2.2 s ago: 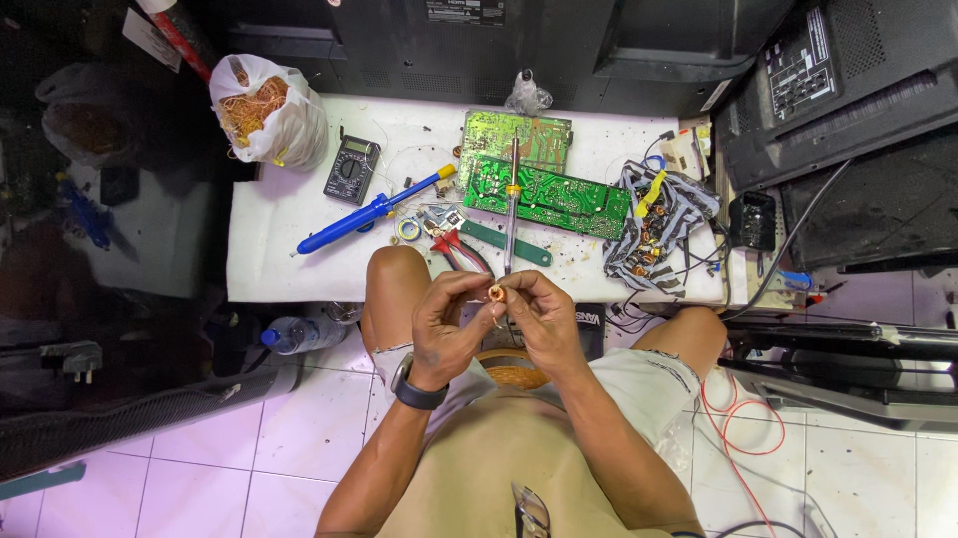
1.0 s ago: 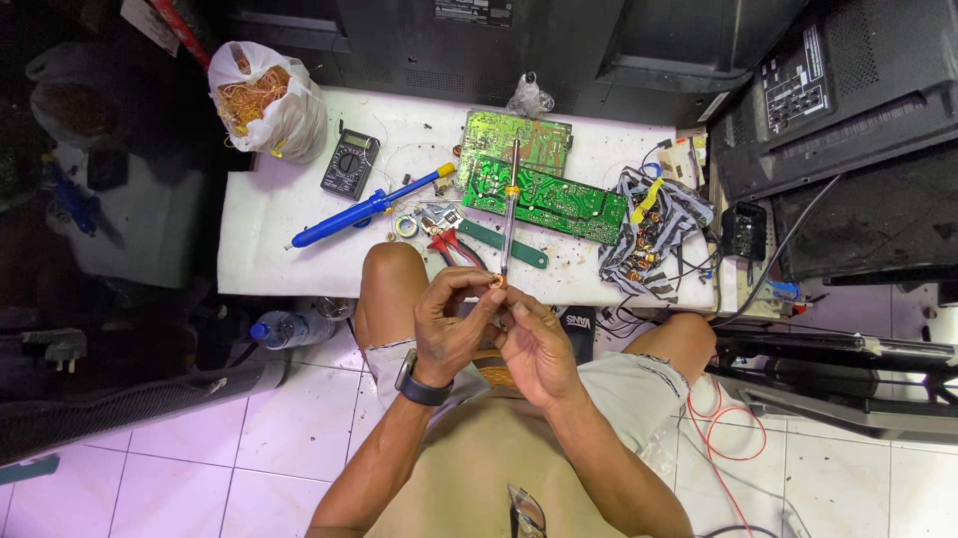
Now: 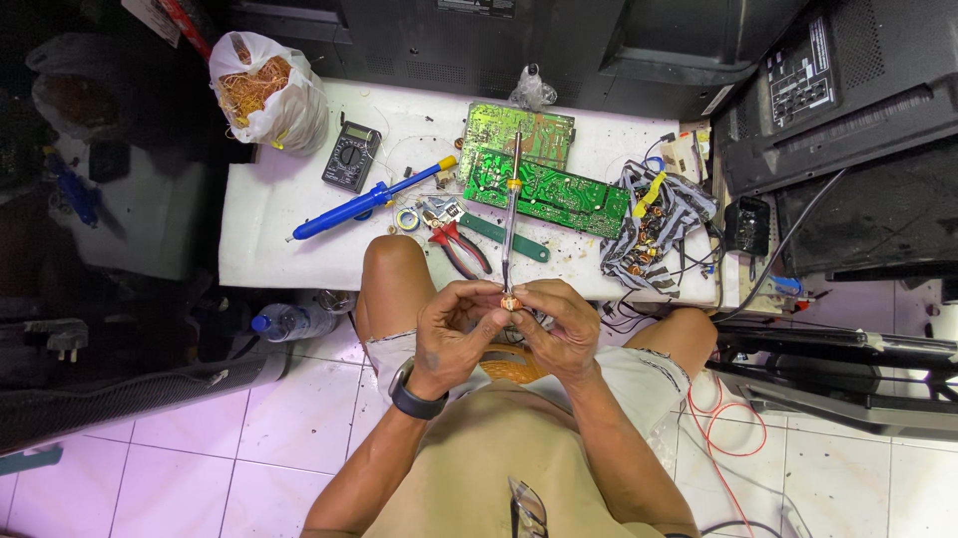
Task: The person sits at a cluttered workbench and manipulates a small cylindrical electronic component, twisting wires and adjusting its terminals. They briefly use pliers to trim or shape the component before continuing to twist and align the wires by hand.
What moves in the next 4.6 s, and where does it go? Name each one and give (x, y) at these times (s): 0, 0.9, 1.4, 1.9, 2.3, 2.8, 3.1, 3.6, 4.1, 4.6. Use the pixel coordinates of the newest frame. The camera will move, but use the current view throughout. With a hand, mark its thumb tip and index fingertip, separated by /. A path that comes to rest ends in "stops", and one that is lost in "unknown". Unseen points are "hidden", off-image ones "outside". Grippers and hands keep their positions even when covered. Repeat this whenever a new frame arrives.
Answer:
left hand: (509, 313)/(498, 287) (505, 314)/(497, 296) (502, 317)/(499, 304) (504, 321)/(500, 311) (502, 311)/(499, 302) (490, 297)/(494, 300) (485, 324)/(486, 329) (503, 322)/(509, 280) (497, 313)/(502, 289) (501, 317)/(497, 293)
right hand: (509, 312)/(516, 294) (517, 315)/(520, 295) (511, 327)/(520, 296) (511, 320)/(518, 300) (512, 317)/(512, 306) (506, 311)/(514, 303) (508, 312)/(510, 304) (520, 311)/(514, 297) (499, 335)/(510, 292) (505, 317)/(505, 302)

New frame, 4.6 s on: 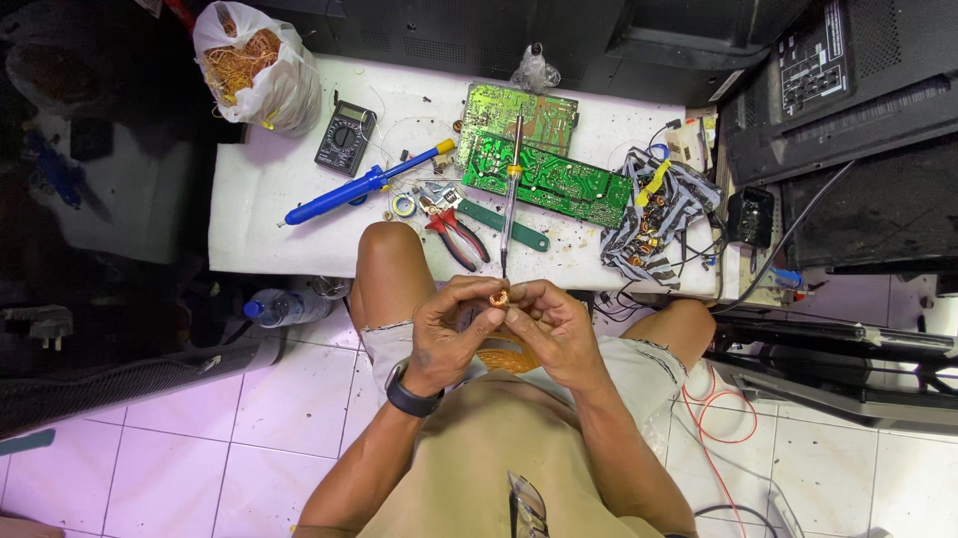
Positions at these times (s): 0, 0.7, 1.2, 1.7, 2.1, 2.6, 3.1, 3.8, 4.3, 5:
small copper-wound toroidal coil: (498, 299) (503, 302) (504, 304) (496, 302) (496, 298) (505, 295) (492, 225) (517, 224) (522, 204) (534, 201)
left hand: (502, 312)/(498, 286) (508, 313)/(499, 284) (511, 314)/(500, 282) (504, 313)/(493, 283) (501, 307)/(498, 281) (509, 306)/(508, 282) (494, 232)/(494, 214) (523, 233)/(516, 212) (527, 210)/(523, 189) (537, 209)/(537, 187)
right hand: (505, 311)/(506, 295) (510, 308)/(510, 302) (508, 315)/(523, 281) (513, 302)/(509, 294) (515, 301)/(512, 301) (501, 324)/(518, 312) (516, 276)/(520, 270) (526, 233)/(526, 216) (531, 208)/(530, 203) (542, 211)/(544, 203)

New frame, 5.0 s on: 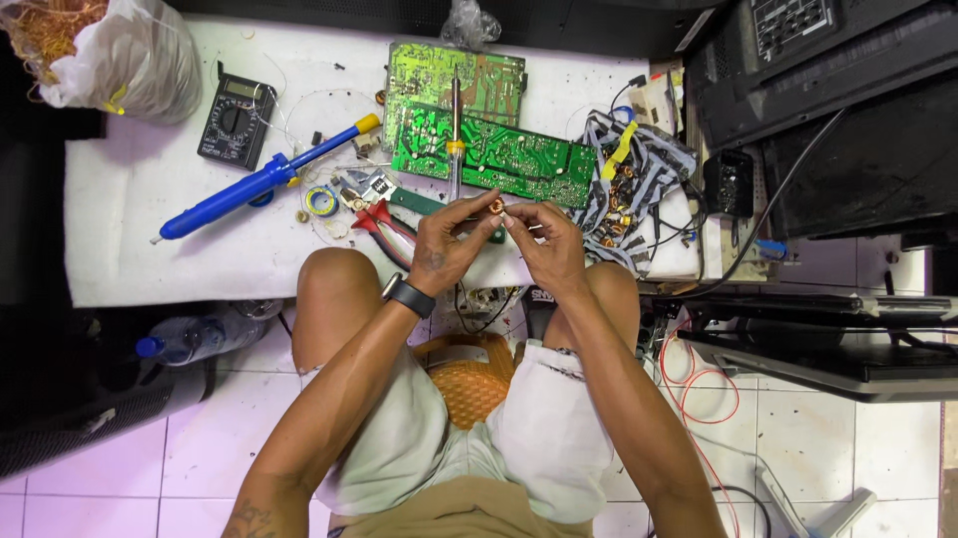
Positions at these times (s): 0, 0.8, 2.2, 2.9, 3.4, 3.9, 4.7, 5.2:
small copper-wound toroidal coil: (495, 206) (505, 210) (502, 221) (501, 215) (506, 222) (499, 219) (499, 233) (484, 228)
left hand: (500, 218)/(498, 189) (509, 218)/(505, 197) (510, 228)/(501, 210) (505, 224)/(498, 205) (512, 232)/(506, 213) (503, 224)/(496, 210) (504, 237)/(499, 223) (490, 238)/(484, 223)
right hand: (507, 218)/(509, 207) (514, 231)/(512, 220) (516, 228)/(513, 207) (509, 240)/(518, 230) (509, 234)/(509, 231) (505, 242)/(502, 226) (515, 231)/(515, 225) (575, 237)/(567, 254)

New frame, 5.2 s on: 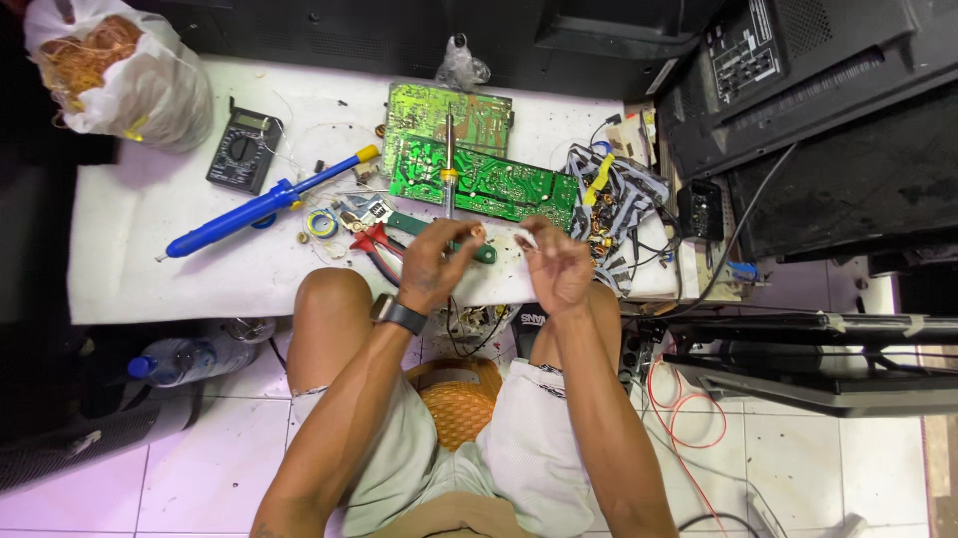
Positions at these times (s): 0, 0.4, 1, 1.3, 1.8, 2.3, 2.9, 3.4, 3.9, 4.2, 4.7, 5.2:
small copper-wound toroidal coil: (477, 232) (485, 235) (496, 237) (497, 238) (492, 238) (488, 231) (496, 241) (495, 239) (491, 239) (497, 243) (489, 235) (494, 242)
left hand: (483, 241)/(477, 227) (490, 243)/(486, 226) (499, 240)/(496, 225) (502, 243)/(497, 230) (494, 243)/(493, 229) (492, 238)/(485, 223) (498, 242)/(494, 230) stops
right hand: (560, 241)/(554, 257) (540, 224)/(523, 225) (491, 253)/(494, 243) (499, 247)/(512, 228) (510, 243)/(508, 250) (575, 236)/(545, 278) (500, 253)/(494, 246) (498, 254)/(494, 236) (513, 247)/(507, 239) (517, 255)/(515, 261) (503, 252)/(507, 244) (495, 253)/(508, 229)

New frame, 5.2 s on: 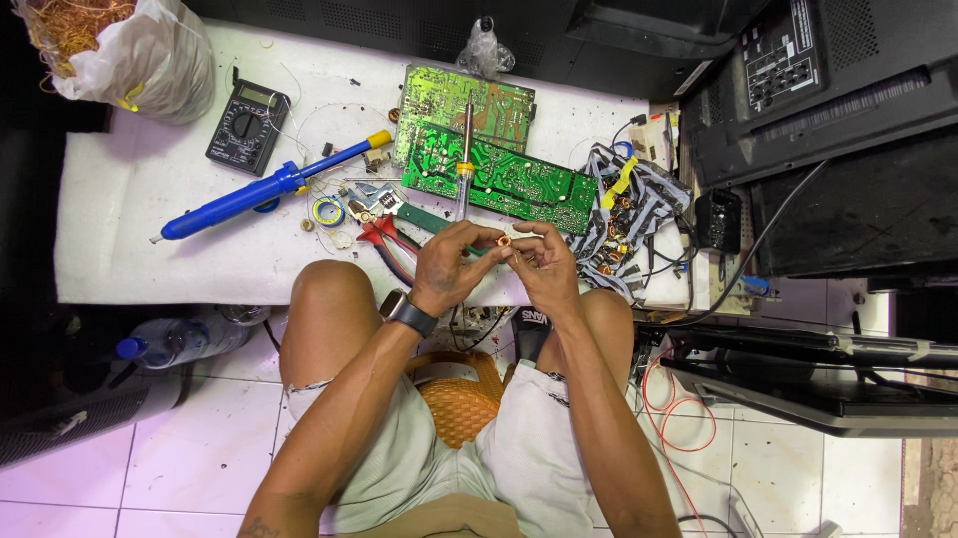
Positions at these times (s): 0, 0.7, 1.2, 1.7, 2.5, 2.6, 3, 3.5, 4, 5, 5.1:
small copper-wound toroidal coil: (503, 241) (501, 241) (506, 247) (478, 223) (489, 229) (493, 233) (500, 239) (495, 238) (506, 242) (486, 230) (491, 231)
left hand: (506, 244)/(501, 232) (506, 244)/(499, 233) (508, 251)/(502, 240) (480, 232)/(474, 219) (494, 233)/(486, 221) (497, 237)/(489, 226) (501, 240)/(496, 231) (499, 242)/(491, 231) (506, 246)/(504, 233) (482, 234)/(490, 213) (488, 238)/(497, 217)
right hand: (503, 251)/(517, 226) (503, 249)/(516, 229) (519, 259)/(523, 262) (595, 234)/(591, 223) (506, 245)/(502, 238) (504, 246)/(498, 241) (505, 246)/(504, 241) (513, 247)/(507, 234) (538, 247)/(525, 260) (522, 241)/(513, 231) (526, 243)/(520, 227)

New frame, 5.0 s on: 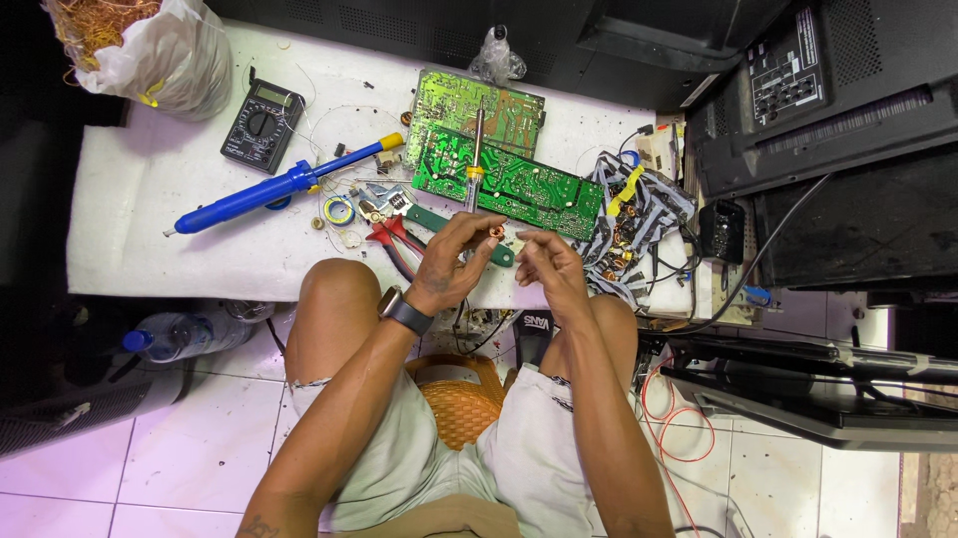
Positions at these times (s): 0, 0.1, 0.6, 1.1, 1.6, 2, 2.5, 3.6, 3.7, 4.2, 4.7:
small copper-wound toroidal coil: (495, 232) (501, 233) (511, 241) (512, 247) stops
left hand: (491, 236)/(500, 216) (498, 240)/(507, 220) (508, 245)/(514, 226) (511, 251)/(516, 236) (515, 253)/(518, 237) (515, 259)/(509, 246) (518, 258)/(521, 243) (517, 252)/(517, 234) (515, 252)/(518, 234) (515, 253)/(521, 237) (514, 258)/(521, 241)
right hand: (529, 244)/(521, 234) (534, 246)/(528, 231) (535, 245)/(536, 242) (535, 247)/(534, 247) (530, 250)/(530, 250) (525, 250)/(520, 257) (537, 242)/(532, 244) stops

